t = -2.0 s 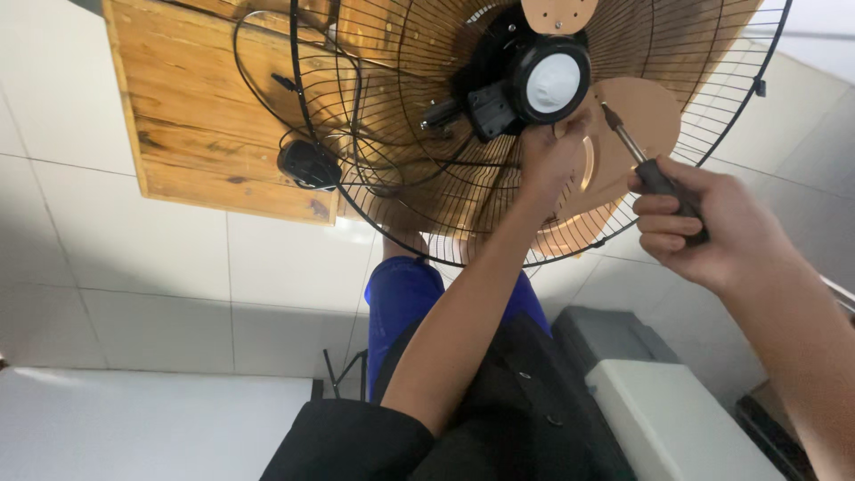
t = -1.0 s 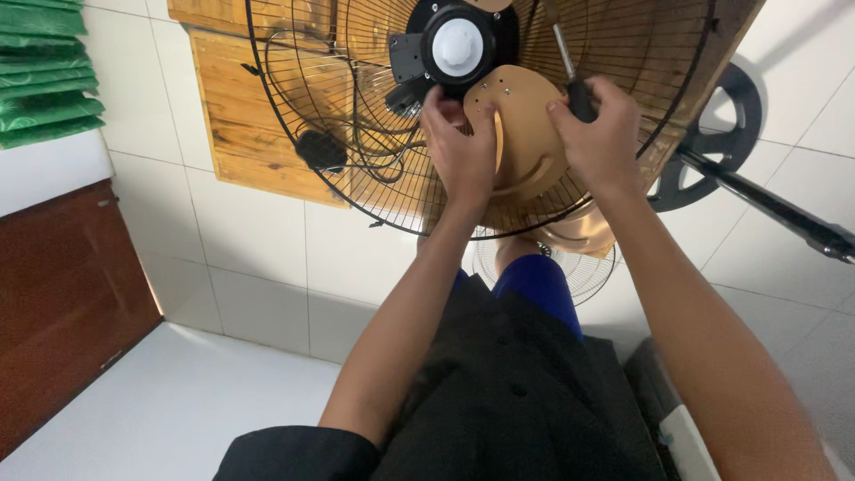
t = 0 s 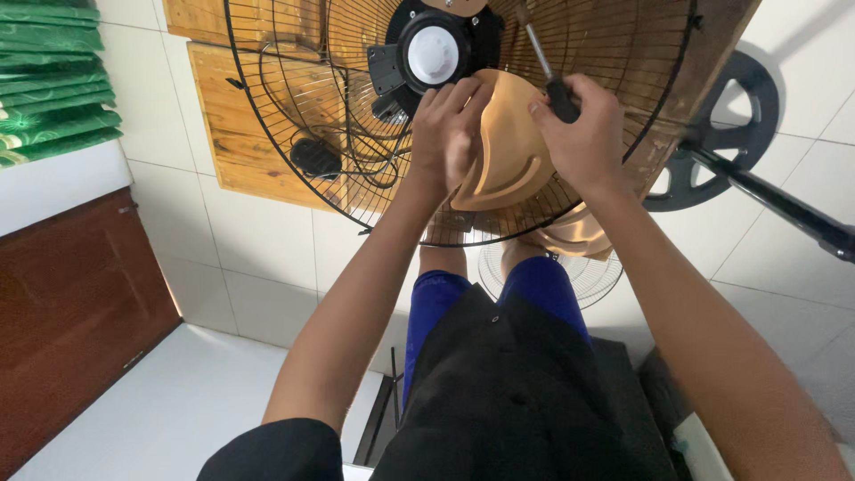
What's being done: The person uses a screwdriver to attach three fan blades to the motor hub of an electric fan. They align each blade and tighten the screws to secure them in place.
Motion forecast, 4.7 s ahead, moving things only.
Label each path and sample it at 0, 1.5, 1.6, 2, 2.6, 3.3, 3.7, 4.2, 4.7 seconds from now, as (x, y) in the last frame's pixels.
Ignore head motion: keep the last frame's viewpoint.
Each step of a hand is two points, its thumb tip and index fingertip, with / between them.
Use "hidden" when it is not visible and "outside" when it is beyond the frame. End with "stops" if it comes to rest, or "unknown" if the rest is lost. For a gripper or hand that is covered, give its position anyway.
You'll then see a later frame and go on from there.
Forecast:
black-handled screwdriver: (553, 83) (489, 123) (485, 117) (445, 92) (467, 91) (476, 102) (487, 75) (508, 89) (492, 89)
copper-colored fan blade: (508, 140) (505, 116) (501, 112) (497, 76) (498, 90) (462, 75) (532, 56) (532, 49) (531, 57)
black motor hub with white cap: (433, 53) (433, 53) (433, 53) (433, 53) (433, 53) (433, 53) (441, 21) (447, 29) (446, 32)
left hand: (475, 116)/(486, 83) (474, 97)/(470, 78) (472, 95)/(469, 77) (465, 85)/(457, 64) (472, 84)/(468, 71) (416, 116)/(419, 112) (465, 87)/outside (478, 83)/(476, 6) (476, 92)/(479, 17)
right hand: (532, 101)/(547, 102) (499, 171)/(513, 148) (499, 173)/(509, 146) (464, 151)/(466, 120) (458, 88)/(480, 111) (468, 77)/(479, 100) (511, 120)/(518, 82) (519, 74)/(498, 97) (516, 136)/(526, 100)

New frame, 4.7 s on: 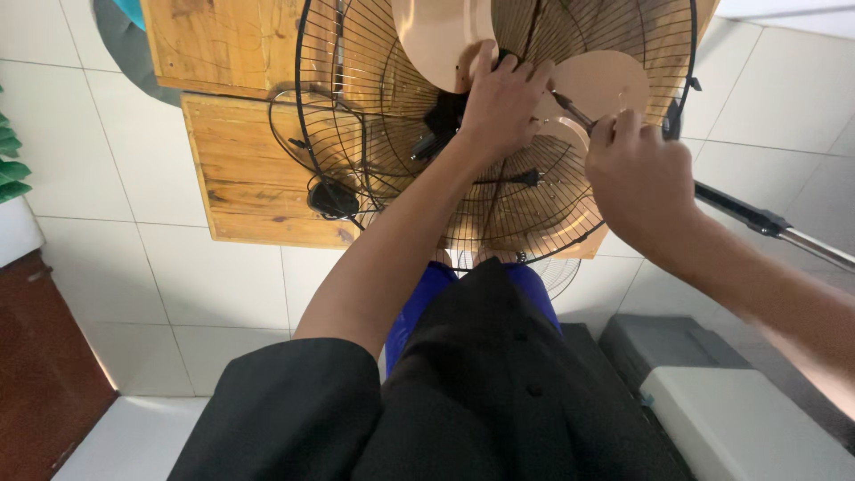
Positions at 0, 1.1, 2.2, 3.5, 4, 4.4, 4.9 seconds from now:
black-handled screwdriver: (588, 124) (609, 132) (588, 131) (594, 132) (592, 114) (598, 120) (610, 114)
copper-colored fan blade: (598, 94) (600, 96) (608, 85) (611, 79) (612, 70) (614, 71) (613, 64)
black motor hub with white cap: (508, 73) (509, 74) (506, 67) (503, 67) (501, 64) (506, 63) (506, 54)
left hand: (539, 125)/(545, 60) (539, 126)/(549, 60) (554, 125)/(563, 58) (538, 96)/(559, 72) (547, 89)/(547, 35) stops
right hand: (615, 164)/(624, 132) (623, 119)/(601, 141) (595, 124)/(574, 130) (593, 168)/(616, 119) (606, 137)/(623, 131) (604, 153)/(641, 153) (612, 148)/(653, 148)

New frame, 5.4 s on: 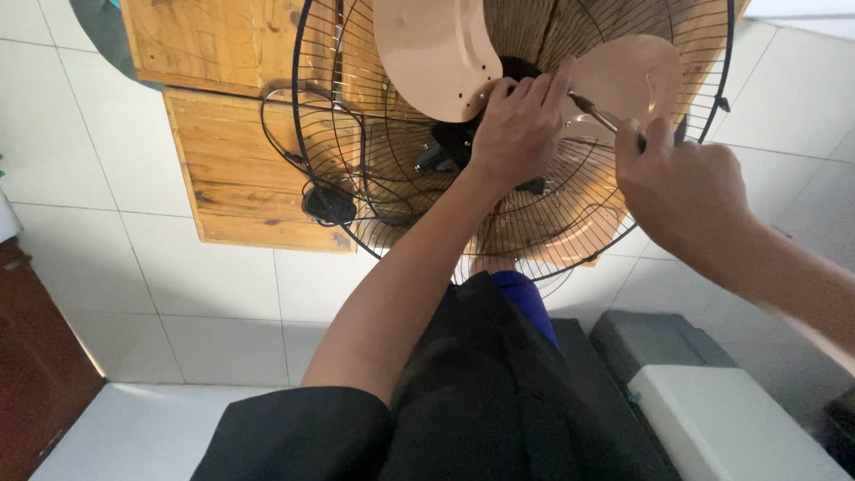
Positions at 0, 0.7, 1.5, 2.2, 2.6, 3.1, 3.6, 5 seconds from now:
black-handled screwdriver: (617, 130) (621, 135) (618, 135) (631, 141) (638, 148) (626, 126) (625, 138) (682, 259)
copper-colored fan blade: (625, 84) (631, 89) (634, 83) (621, 84) (627, 87) (625, 76) (627, 74) (586, 172)
copper-colored fan blade: (433, 53) (433, 53) (433, 53) (433, 53) (433, 53) (433, 53) (433, 53) (542, 48)
black motor hub with white cap: (517, 72) (517, 70) (510, 78) (504, 81) (507, 82) (506, 78) (499, 75) (499, 129)
left hand: (558, 117)/(565, 57) (584, 109)/(563, 97) (571, 106)/(558, 101) (561, 103)/(556, 101) (570, 109)/(554, 107) (571, 103)/(560, 101) (559, 100)/(556, 87) (533, 159)/(574, 103)
right hand: (641, 171)/(644, 123) (641, 175)/(656, 141) (626, 161)/(647, 147) (640, 124)/(634, 148) (641, 177)/(673, 148) (646, 149)/(682, 150) (639, 127)/(622, 150) (696, 250)/(671, 269)

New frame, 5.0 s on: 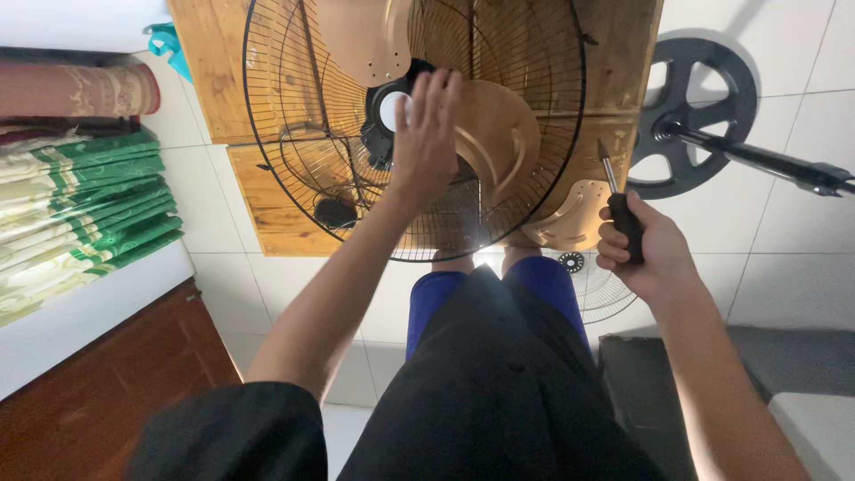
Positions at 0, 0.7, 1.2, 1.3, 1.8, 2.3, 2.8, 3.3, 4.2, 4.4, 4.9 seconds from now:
black-handled screwdriver: (619, 204) (619, 214) (626, 222) (623, 220) (621, 216) (625, 215) (625, 217) (631, 215) (554, 182) (554, 176) (557, 172)
copper-colored fan blade: (497, 134) (389, 180) (479, 127) (464, 151) (440, 164) (441, 162) (462, 142) (364, 168) (341, 157) stops
copper-colored fan blade: (366, 33) (315, 46) (383, 7) (418, 1) outside outside outside (488, 88) (497, 136) stops
black motor hub with white cap: (398, 111) (390, 96) (395, 97) (397, 93) (393, 90) (391, 92) (389, 90) (389, 102) (405, 99) stops
left hand: (446, 133)/(456, 74) (312, 209)/(270, 194) (437, 157)/(400, 134) (438, 161)/(403, 136) (435, 175)/(406, 155) (429, 194)/(411, 178) (459, 187)/(441, 179) (387, 195)/(355, 166) (447, 203)/(416, 168) (454, 208)/(433, 175) (446, 208)/(437, 182)
right hand: (634, 192)/(607, 216) (634, 203)/(610, 225) (639, 212)/(617, 234) (637, 211)/(614, 233) (636, 208)/(611, 230) (642, 209)/(611, 226) (642, 209)/(611, 225) (614, 213)/(611, 218) (554, 190)/(560, 184) (554, 181)/(563, 176) (551, 177)/(562, 174)

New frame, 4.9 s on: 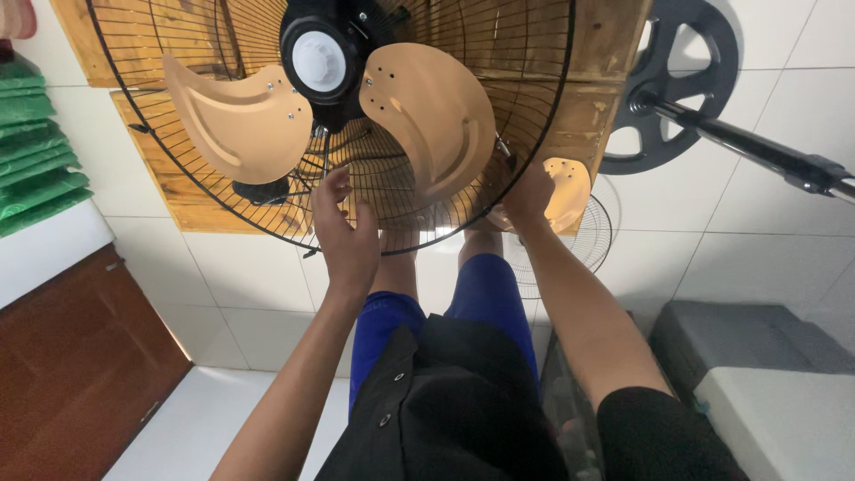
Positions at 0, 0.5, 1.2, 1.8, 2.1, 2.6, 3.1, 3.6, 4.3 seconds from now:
black-handled screwdriver: (508, 155) (565, 161) (441, 85) (351, 95) (341, 100) (336, 94) (490, 113) (548, 143) (510, 132)
copper-colored fan blade: (433, 114) (433, 114) (418, 114) (435, 80) (427, 74) (422, 69) (448, 93) (432, 109) (417, 109)
left hand: (361, 204)/(349, 171) (364, 203)/(358, 170) (365, 112)/(372, 97) (372, 110)/(377, 91) (365, 108)/(375, 89) (367, 109)/(375, 89) (366, 111)/(376, 91) (360, 117)/(371, 104) (361, 109)/(371, 104)
right hand: (501, 161)/(514, 158) (541, 167)/(542, 169) (409, 108)/(415, 106) (338, 111)/(345, 102) (328, 110)/(336, 104) (327, 105)/(332, 101) (461, 112)/(462, 117) (539, 156)/(548, 151) (504, 142)/(514, 125)

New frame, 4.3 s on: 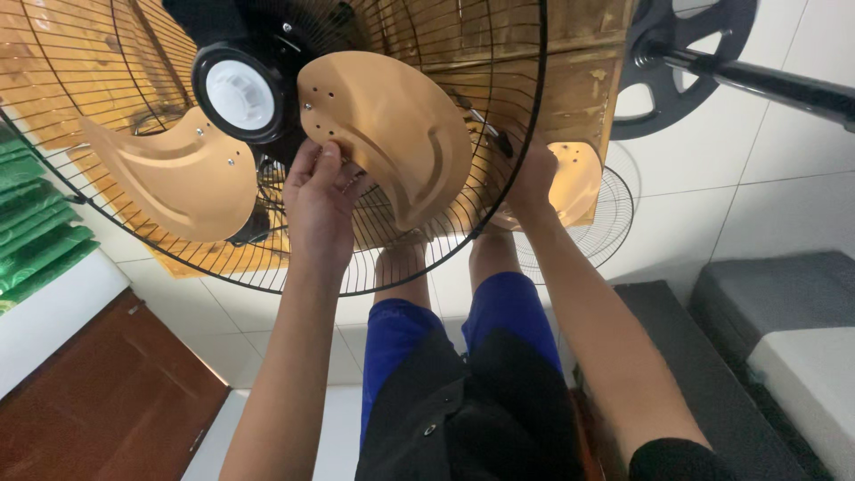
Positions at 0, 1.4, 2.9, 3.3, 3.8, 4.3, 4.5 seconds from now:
black-handled screwdriver: (497, 136) (303, 130) (330, 117) (321, 115) (371, 118) (329, 129) (320, 127)
copper-colored fan blade: (393, 131) (407, 82) (397, 81) (394, 82) (407, 98) (388, 95) (385, 90)
left hand: (329, 144)/(340, 136) (356, 140)/(360, 111) (349, 136)/(356, 110) (351, 135)/(358, 112) (345, 136)/(354, 114) stops
right hand: (492, 148)/(501, 127) (315, 144)/(305, 126) (321, 131)/(332, 131) (311, 131)/(315, 125) (352, 145)/(364, 144) (314, 147)/(323, 144) (308, 140)/(314, 139)

